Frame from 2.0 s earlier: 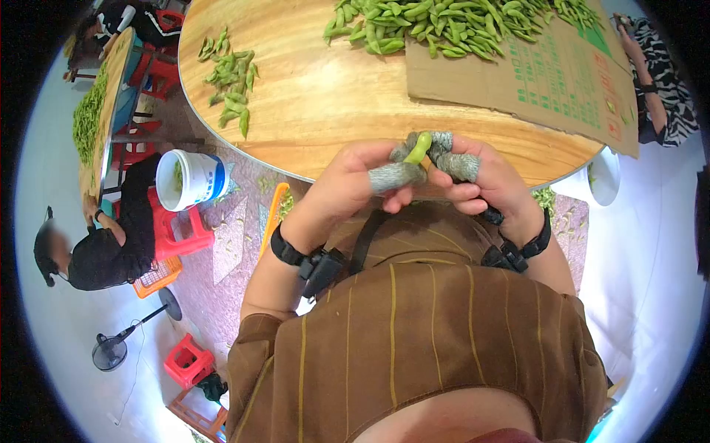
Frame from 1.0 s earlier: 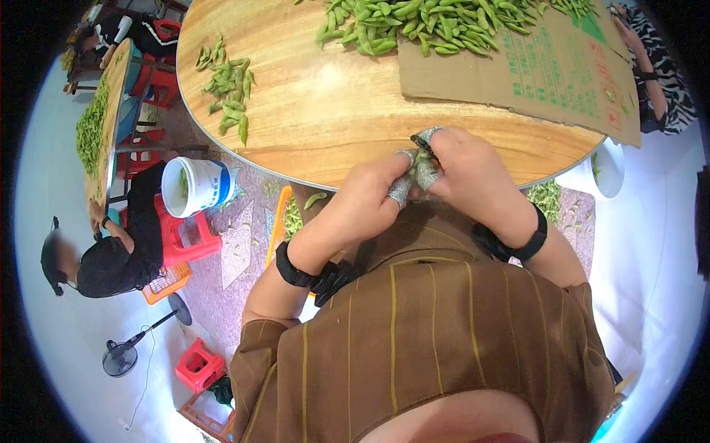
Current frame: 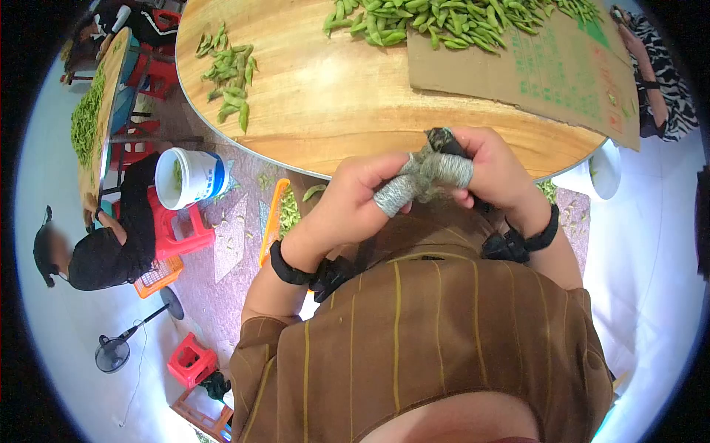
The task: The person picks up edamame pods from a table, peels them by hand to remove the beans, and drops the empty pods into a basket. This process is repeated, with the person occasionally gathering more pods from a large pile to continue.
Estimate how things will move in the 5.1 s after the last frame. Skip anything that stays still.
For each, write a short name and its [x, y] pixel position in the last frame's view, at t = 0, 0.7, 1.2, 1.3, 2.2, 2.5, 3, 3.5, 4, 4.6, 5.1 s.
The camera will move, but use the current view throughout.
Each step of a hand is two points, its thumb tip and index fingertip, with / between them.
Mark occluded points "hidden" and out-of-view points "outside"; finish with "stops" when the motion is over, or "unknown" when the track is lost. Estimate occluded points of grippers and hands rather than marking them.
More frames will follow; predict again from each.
green edamame pod: hidden hidden hidden hidden [425, 125] [424, 129] [430, 136] [424, 129] [427, 174] [422, 141] [330, 176]
left hand: [415, 190]/[421, 185] [311, 192]/[308, 177] [266, 215]/[260, 204] [253, 200]/[244, 187] [411, 145]/[423, 144] [413, 154]/[415, 147] [421, 160]/[420, 153] [412, 148]/[415, 141] [419, 189]/[428, 188] [397, 155]/[394, 150] [322, 194]/[316, 190]
right hand: [429, 165]/[429, 170] [427, 196]/[423, 185] [467, 27]/[477, 20] [457, 29]/[466, 22] [454, 153]/[442, 130] [458, 163]/[436, 139] [456, 160]/[431, 141] [459, 169]/[437, 138] [438, 183]/[445, 164] [434, 169]/[444, 155] [419, 184]/[424, 170]

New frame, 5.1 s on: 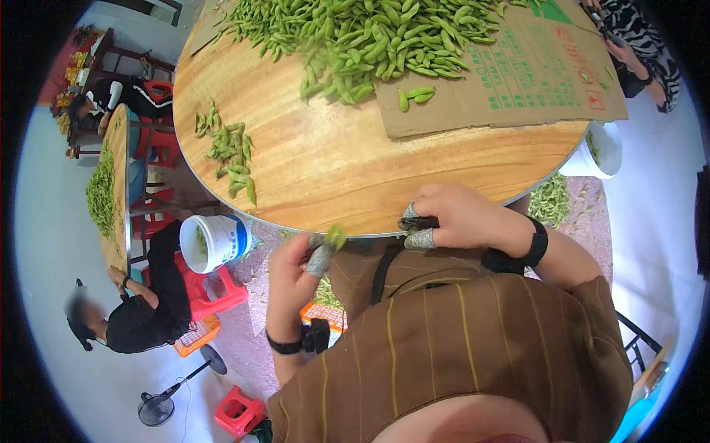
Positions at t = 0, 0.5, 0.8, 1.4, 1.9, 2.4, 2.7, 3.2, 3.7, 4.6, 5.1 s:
green edamame pod: [424, 99] [424, 124] [424, 140] [423, 175] [419, 173] [410, 173] [414, 186] [412, 201] [370, 187] hidden hidden
green edamame pod: [403, 101] [403, 101] [403, 101] [403, 101] [403, 101] [403, 101] [403, 101] [403, 101] [403, 101] [427, 188] [415, 174]
left hand: [329, 254]/[325, 251] [360, 222]/[354, 207] [412, 182]/[410, 171] [406, 185]/[415, 190] [411, 186]/[418, 182] [404, 189]/[402, 188] [393, 189]/[408, 192] [391, 200]/[412, 207] [362, 202]/[364, 204] [415, 207]/[419, 192] [406, 196]/[416, 187]
right hand: [409, 230]/[412, 216] [431, 115]/[434, 104] [443, 115]/[445, 102] [443, 182]/[443, 172] [440, 189]/[420, 162] [438, 188]/[409, 163] [439, 200]/[413, 182] [421, 200]/[415, 188] [425, 196]/[420, 184] [437, 188]/[435, 181] [450, 199]/[422, 182]

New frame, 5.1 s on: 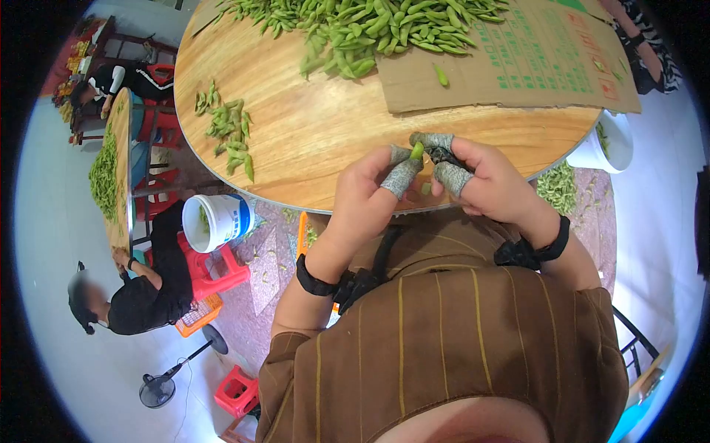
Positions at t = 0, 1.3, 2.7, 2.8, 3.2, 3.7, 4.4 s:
green edamame pod: [417, 152] [422, 143] [358, 161] [359, 159] [360, 162] [353, 162] hidden
green edamame pod: [442, 75] [442, 75] [442, 75] [442, 75] [442, 75] [442, 75] [410, 182]
left hand: [405, 172]/[416, 164] [417, 158]/[419, 160] [355, 175]/[359, 160] [356, 176]/[360, 160] [360, 177]/[361, 160] [349, 176]/[347, 154] [337, 240]/[332, 224]
right hand: [451, 177]/[423, 158] [454, 162]/[431, 142] [431, 202]/[431, 184] [430, 204]/[428, 185] [431, 218]/[426, 202] [425, 183]/[428, 173] [418, 178]/[427, 178]

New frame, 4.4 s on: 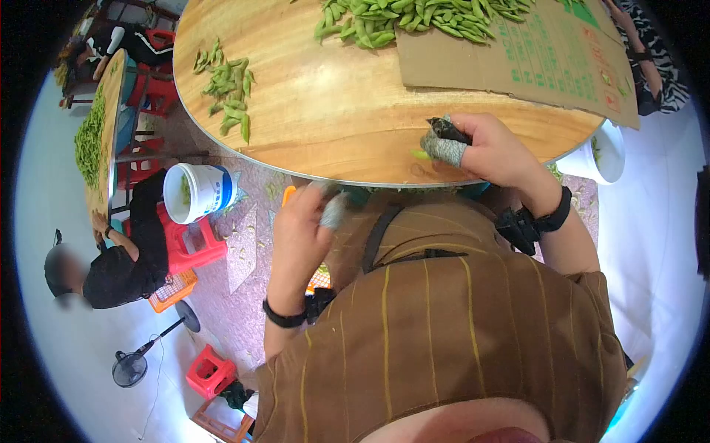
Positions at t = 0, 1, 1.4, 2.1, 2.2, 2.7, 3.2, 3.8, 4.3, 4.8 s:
green edamame pod: [422, 154] [420, 143] [422, 150] [432, 151] [437, 162] [348, 180] hidden hidden hidden hidden
handful of green edamame pods: hidden hidden hidden hidden hidden hidden outside [383, 90] [403, 93] [414, 91]
left hand: [338, 208]/[333, 191] [406, 154]/[410, 155] [421, 160]/[416, 156] [419, 172]/[428, 175] [419, 179]/[427, 184] [338, 185]/[347, 188] [302, 240]/[292, 229] [320, 168]/[315, 153] [354, 34]/[350, 24] [374, 59]/[367, 29]
right hand: [433, 149]/[439, 152] [444, 161]/[421, 139] [449, 172]/[428, 153] [450, 155]/[453, 135] [443, 170]/[442, 168] [419, 182]/[423, 170] outside [397, 101]/[376, 76] [447, 87]/[449, 67] [448, 99]/[452, 88]

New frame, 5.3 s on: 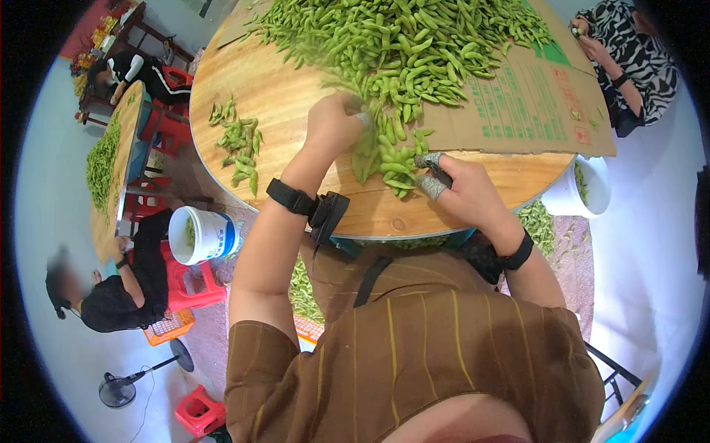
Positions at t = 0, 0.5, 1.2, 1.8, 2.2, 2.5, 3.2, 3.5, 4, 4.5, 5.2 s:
green edamame pod: hidden [403, 143] [400, 178] [401, 200] [396, 194] [406, 208] [396, 249] [374, 228] [392, 247] hidden hidden
left hand: [366, 118]/[358, 108] [402, 161]/[402, 126] [395, 198]/[403, 195] [400, 213]/[401, 209] [387, 213]/[392, 209] [387, 232]/[398, 227] [377, 259]/[392, 257] [359, 244]/[367, 243] [387, 259]/[388, 263] [324, 278]/[313, 271] [393, 217]/[403, 206]
right hand: [427, 181]/[429, 168] [429, 157]/[423, 147] [428, 209]/[410, 189] [423, 217]/[400, 202] [423, 221]/[405, 202] [411, 221]/[421, 196] [410, 249]/[404, 230] [411, 254]/[405, 244] [397, 248]/[395, 252] [415, 177]/[416, 164] [423, 217]/[408, 205]

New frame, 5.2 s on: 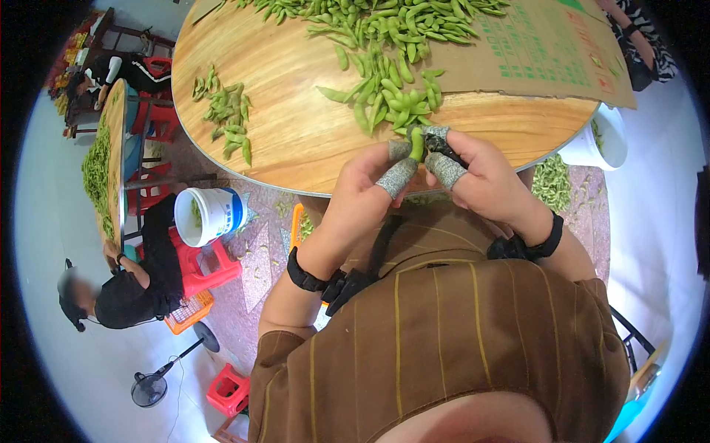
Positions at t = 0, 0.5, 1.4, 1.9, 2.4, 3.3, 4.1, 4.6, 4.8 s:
green edamame pod: [416, 145] [415, 143] [419, 152] [423, 164] [436, 165] [418, 221] hidden hidden hidden
green edamame pod: hidden hidden [411, 132] [411, 132] [411, 132] [411, 132] [409, 156] [393, 156] [405, 158]
left hand: [408, 171]/[419, 157] [408, 165]/[415, 153] [410, 168]/[421, 176] [426, 186]/[425, 186] [432, 180]/[438, 188] [418, 203]/[423, 226] [390, 166]/[405, 178] [393, 180]/[402, 173] [401, 186]/[408, 188]
right hand: [445, 169]/[426, 156] [446, 169]/[414, 136] [448, 168]/[420, 152] [428, 169]/[424, 157] [444, 178]/[437, 159] [434, 211]/[433, 196] [433, 174]/[432, 161] [440, 194]/[426, 172] [437, 192]/[424, 174]

